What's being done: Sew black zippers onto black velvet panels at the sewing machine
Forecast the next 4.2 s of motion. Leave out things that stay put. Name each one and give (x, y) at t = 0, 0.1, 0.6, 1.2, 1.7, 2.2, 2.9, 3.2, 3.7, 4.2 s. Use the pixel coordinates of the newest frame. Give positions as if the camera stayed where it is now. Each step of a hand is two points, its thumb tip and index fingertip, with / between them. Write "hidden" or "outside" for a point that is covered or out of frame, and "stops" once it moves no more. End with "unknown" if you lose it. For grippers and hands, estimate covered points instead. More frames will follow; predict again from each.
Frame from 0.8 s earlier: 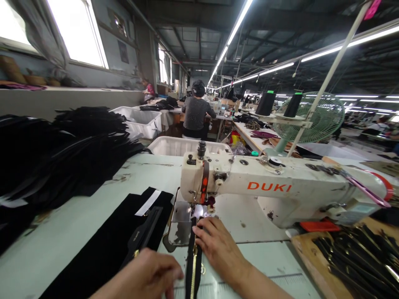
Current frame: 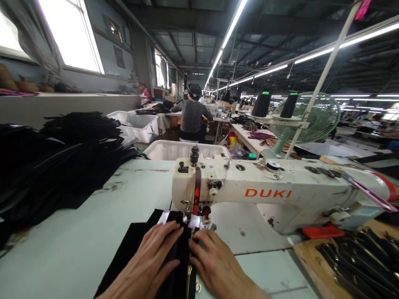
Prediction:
black zipper with gold teeth: (190, 267) (190, 266) (191, 265) (191, 265) (192, 262) (191, 249) (192, 252) (192, 251) (193, 284) (203, 244)
black velvet panel with white label and leather trim: (147, 262) (146, 261) (147, 260) (147, 258) (148, 256) (151, 243) (152, 245) (153, 244) (141, 278) (146, 255)
left hand: (173, 252)/(183, 224) (175, 267)/(187, 237) (177, 261)/(190, 233) (177, 261)/(191, 235) (177, 262)/(190, 236) (175, 250)/(192, 227) (177, 249)/(192, 227) (176, 246)/(192, 225) outside (150, 278)/(152, 290)
right hand: (193, 257)/(186, 246) (192, 258)/(186, 246) (192, 259)/(186, 246) (194, 257)/(186, 247) (194, 251)/(189, 235) (192, 236)/(191, 222) (193, 239)/(190, 222) (195, 238)/(190, 222) outside (244, 232)/(237, 242)

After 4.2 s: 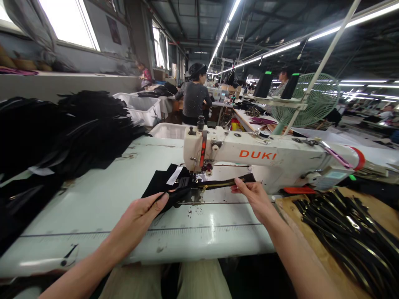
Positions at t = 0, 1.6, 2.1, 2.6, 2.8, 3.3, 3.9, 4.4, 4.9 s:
black zipper with gold teeth: (206, 185) (196, 210) (197, 201) (196, 195) (196, 194) (196, 196) (198, 197) (195, 189) (194, 184)
black velvet panel with white label and leather trim: (167, 187) (158, 207) (161, 199) (164, 192) (165, 189) (165, 188) (164, 189) (167, 179) (168, 174)
left hand: (172, 195)/(172, 208) (181, 242)/(200, 227) unknown
right hand: (235, 178)/(231, 190) (208, 222)/(197, 221) (206, 195)/(191, 187) (204, 188)/(198, 185) (205, 186)/(199, 183) (204, 182)/(200, 182) (207, 187)/(199, 182) (204, 193)/(193, 186) (204, 193)/(194, 186)

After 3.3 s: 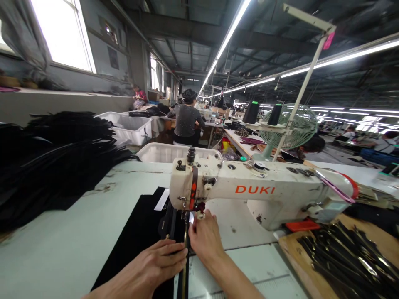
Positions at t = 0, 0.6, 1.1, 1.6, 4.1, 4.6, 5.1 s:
black zipper with gold teeth: (185, 245) (187, 249) (184, 235) (184, 228) (210, 261) (190, 271) (186, 268)
black velvet panel with white label and leather trim: (145, 239) (142, 243) (148, 225) (151, 216) (247, 253) (229, 266) (228, 265)
plain black velvet panel: hidden hidden hidden hidden (16, 182) (53, 212) (94, 245)
left hand: outside/(194, 265) outside/(191, 270) (172, 291)/(192, 238) (167, 278)/(187, 233) (52, 160)/(44, 157) unknown
right hand: (195, 222)/(191, 222) (199, 230)/(190, 223) (196, 240)/(182, 230) (196, 240)/(183, 232) (215, 247)/(204, 233) (201, 252)/(188, 230) (194, 262)/(179, 244)

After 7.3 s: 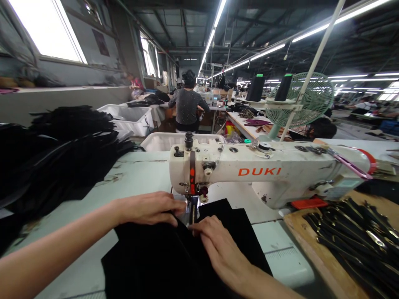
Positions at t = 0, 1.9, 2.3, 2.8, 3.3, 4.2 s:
black zipper with gold teeth: (194, 224) (194, 238) (191, 234) (190, 227) stops
black velvet panel with white label and leather trim: (236, 243) (230, 235) (224, 225) (221, 219) stops
plain black velvet panel: (153, 257) (152, 242) (151, 235) (154, 228) stops
left hand: (178, 224)/(173, 221) (178, 246)/(187, 222) (185, 244)/(192, 216) (180, 240)/(190, 217) (181, 243)/(190, 217) (183, 246)/(191, 218)
right hand: (201, 236)/(189, 238) (198, 248)/(191, 242) (194, 224)/(188, 211) (194, 222)/(189, 214) stops

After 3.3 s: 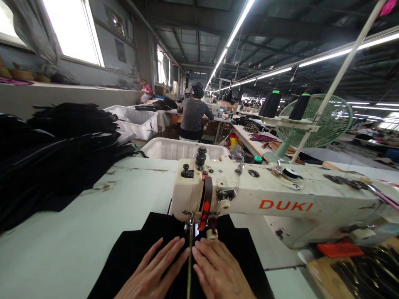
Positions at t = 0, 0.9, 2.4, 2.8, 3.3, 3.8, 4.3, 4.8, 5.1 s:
black zipper with gold teeth: (190, 266) (190, 268) (191, 266) (190, 287) (192, 289) (193, 289) (195, 291) (194, 294) (193, 287)
black velvet panel with white label and leather trim: (232, 262) (232, 264) (232, 256) (232, 279) outside (245, 298) (246, 298) outside (246, 296)
plain black velvet panel: (143, 262) (143, 265) (142, 260) (140, 280) outside outside outside outside outside
left hand: (175, 292)/(190, 255) (177, 297)/(192, 257) (174, 279)/(195, 240) (180, 274)/(193, 242) outside outside outside outside outside
right hand: (197, 261)/(190, 250) (198, 262)/(190, 250) (199, 248)/(189, 236) (198, 252)/(190, 239) outside outside outside outside outside

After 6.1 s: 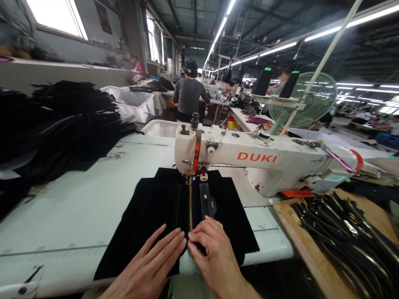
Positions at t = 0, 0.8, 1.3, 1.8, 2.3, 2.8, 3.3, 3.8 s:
black zipper with gold teeth: (190, 212) (189, 209) (189, 197) (188, 187) (189, 185) stops
black velvet panel with white label and leather trim: (224, 214) (223, 212) (220, 200) (218, 190) (219, 188) (220, 190) (220, 187) (218, 186)
plain black velvet panel: (151, 218) (149, 218) (153, 201) (156, 187) (158, 178) stops

